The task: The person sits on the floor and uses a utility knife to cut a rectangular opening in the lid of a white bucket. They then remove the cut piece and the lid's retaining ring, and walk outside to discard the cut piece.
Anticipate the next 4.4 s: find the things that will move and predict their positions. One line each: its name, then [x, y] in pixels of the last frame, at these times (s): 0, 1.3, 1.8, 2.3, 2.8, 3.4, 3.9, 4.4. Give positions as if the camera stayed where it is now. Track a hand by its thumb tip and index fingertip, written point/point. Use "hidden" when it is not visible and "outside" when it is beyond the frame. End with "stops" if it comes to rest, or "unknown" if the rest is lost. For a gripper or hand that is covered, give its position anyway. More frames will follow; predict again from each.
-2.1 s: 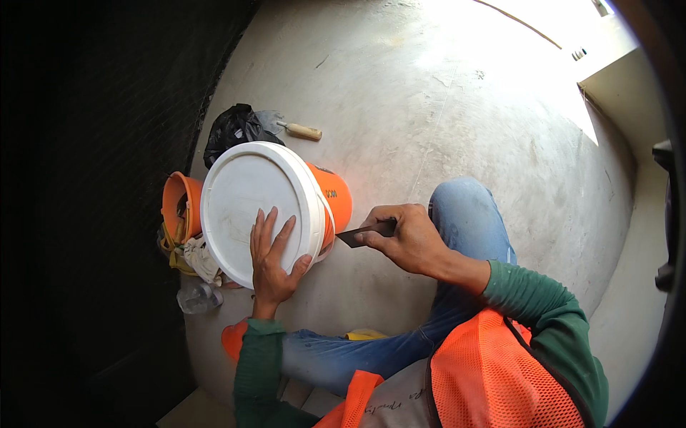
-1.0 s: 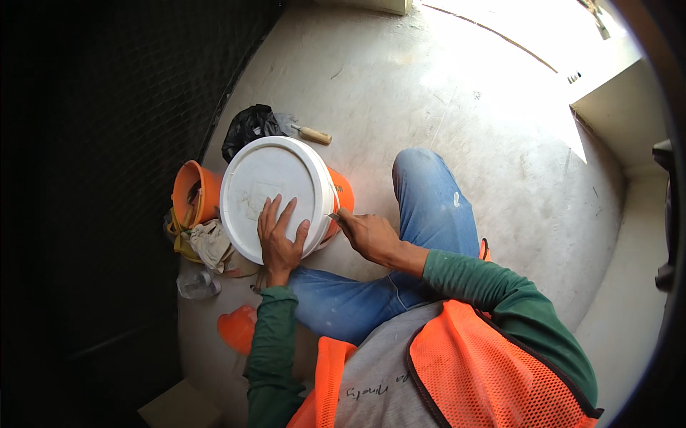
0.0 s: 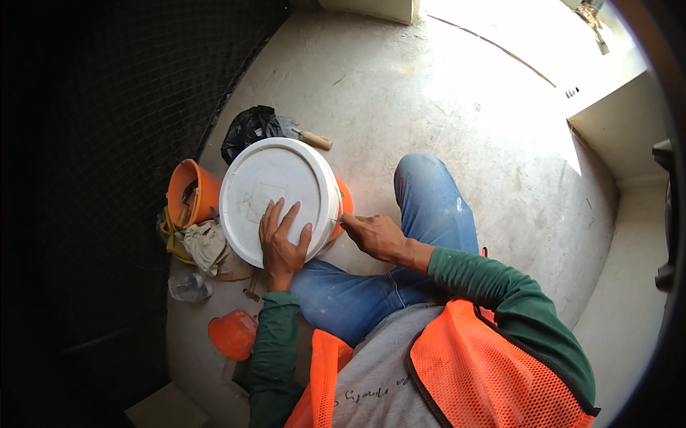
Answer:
right hand: [349, 231]/[349, 224] [354, 227]/[347, 218] [352, 232]/[348, 224] [348, 228]/[344, 220] [351, 224]/[348, 216] [350, 228]/[344, 219] [345, 225]/[345, 217] [339, 218]/[336, 221]

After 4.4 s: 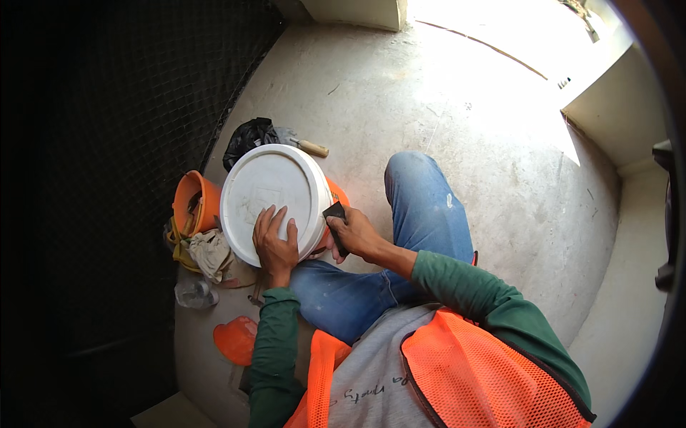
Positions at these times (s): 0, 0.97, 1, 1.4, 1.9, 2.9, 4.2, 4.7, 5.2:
flat metal scraper blade: [337, 225] [330, 217] [330, 217] [327, 219] [328, 229] [328, 231] [330, 203] [327, 223] [330, 220]
left hand: [292, 223]/[284, 209] [300, 225]/[302, 209] [300, 226]/[302, 210] [298, 225]/[301, 210] [297, 228]/[301, 215] stops
right hand: [330, 218]/[328, 222] [331, 222]/[331, 222] [330, 221]/[331, 221] [326, 223]/[328, 225] [322, 223]/[321, 225] [322, 222]/[320, 224] [329, 209]/[328, 209] [331, 231]/[332, 222] [337, 235]/[332, 221]

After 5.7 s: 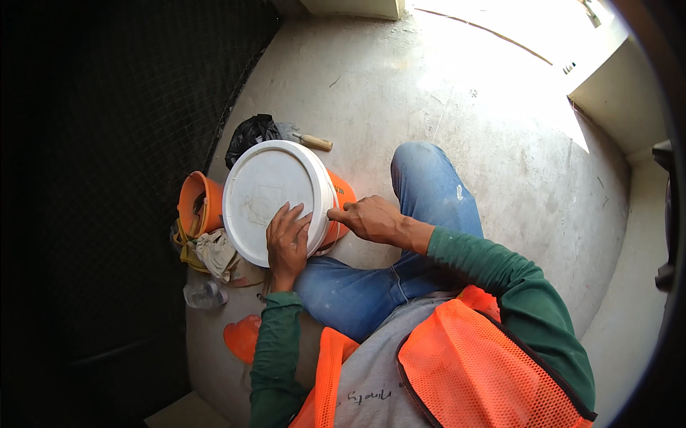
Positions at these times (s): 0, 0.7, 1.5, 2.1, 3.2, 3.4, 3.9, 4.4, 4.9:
flat metal scraper blade: [331, 216] [343, 225] [340, 226] [331, 205] [341, 226] [338, 227] [342, 225] [333, 216] [331, 217]
right hand: [346, 217]/[339, 213] [338, 217]/[335, 222] [337, 214]/[335, 215] [332, 208]/[327, 206] [333, 218]/[328, 226] [333, 217]/[329, 226] [332, 218]/[328, 227] [332, 220]/[329, 216] [338, 225]/[336, 217]

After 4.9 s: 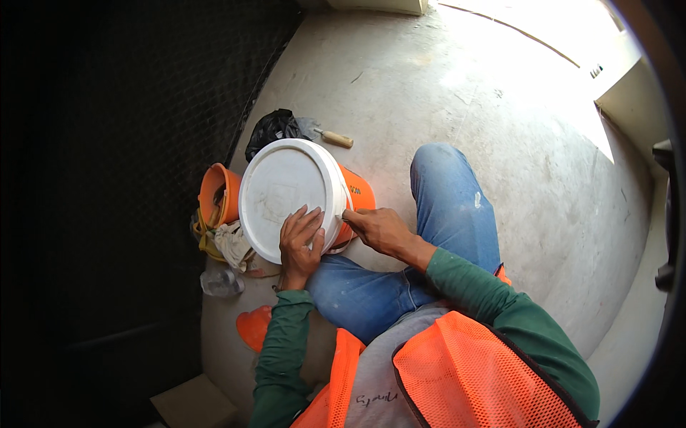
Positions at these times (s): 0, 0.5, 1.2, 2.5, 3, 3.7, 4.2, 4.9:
left hand: [319, 232]/[320, 216] [321, 232]/[321, 219] [322, 232]/[324, 218] [323, 232]/[324, 217] [320, 231]/[322, 216] [333, 207]/[338, 203] [330, 201]/[332, 201] [329, 205]/[331, 205]
right hand: [351, 227]/[351, 218] [354, 228]/[353, 219] [348, 227]/[345, 219] [362, 227]/[355, 218] [334, 240]/[342, 226] [331, 223]/[344, 219] [333, 214]/[338, 222] [342, 229]/[350, 221]

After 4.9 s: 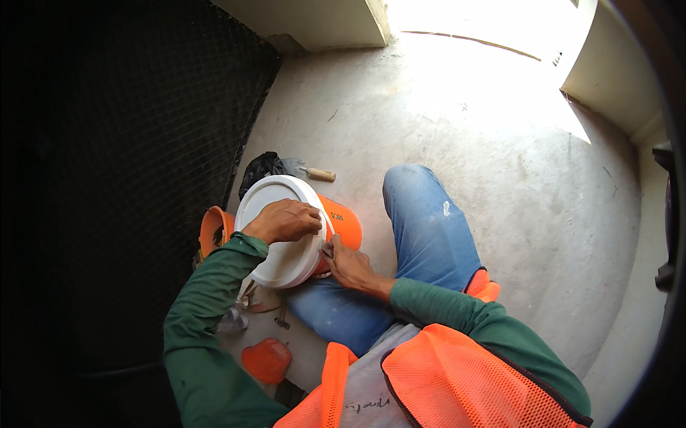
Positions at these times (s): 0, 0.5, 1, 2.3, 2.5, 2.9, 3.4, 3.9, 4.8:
flat metal scraper blade: [327, 248] [324, 247] [326, 240] [333, 235] [342, 248] [345, 250] [334, 256] [335, 259] [336, 265]
left hand: [311, 231]/[314, 231] [310, 230]/[315, 231] [304, 224]/[313, 224] [309, 233]/[315, 216] [310, 231]/[316, 216] [314, 231]/[317, 219] [320, 249]/[317, 244] [306, 249]/[300, 245] [306, 247]/[300, 246]
right hand: [327, 253]/[334, 245] [328, 253]/[329, 243] [328, 243]/[329, 240] [332, 233]/[335, 232] [332, 236]/[331, 240] [333, 237]/[333, 241] [329, 245]/[333, 253] [329, 249]/[336, 256] [327, 250]/[334, 263]

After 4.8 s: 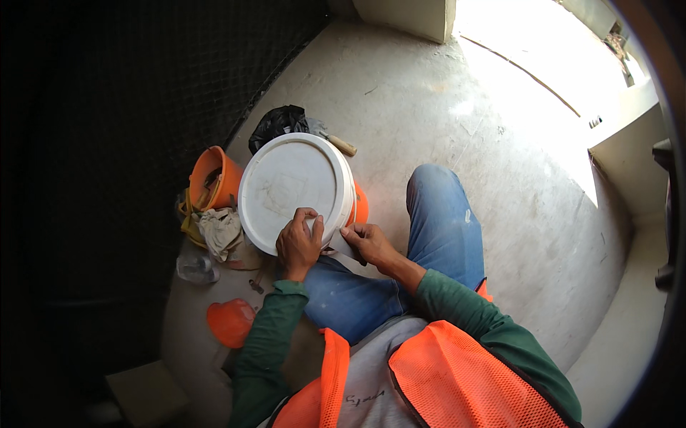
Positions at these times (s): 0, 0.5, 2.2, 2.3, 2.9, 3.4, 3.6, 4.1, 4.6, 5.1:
flat metal scraper blade: [346, 245] [346, 247] [364, 225] [364, 225] [360, 223] [358, 232] [359, 234] [359, 223] [358, 234] [357, 237]
left hand: [321, 218]/[313, 215] [325, 234]/[326, 223] [333, 222]/[325, 219] [333, 222]/[325, 219] [338, 218]/[334, 201] [338, 219]/[334, 205] stops
right hand: [342, 228]/[344, 242] [342, 235]/[338, 242] [352, 213]/[350, 213] [352, 213]/[349, 214] [350, 213]/[348, 214] [347, 215]/[344, 219] [348, 214]/[345, 218] [348, 214]/[347, 214] [347, 216]/[344, 220] [347, 217]/[346, 221]

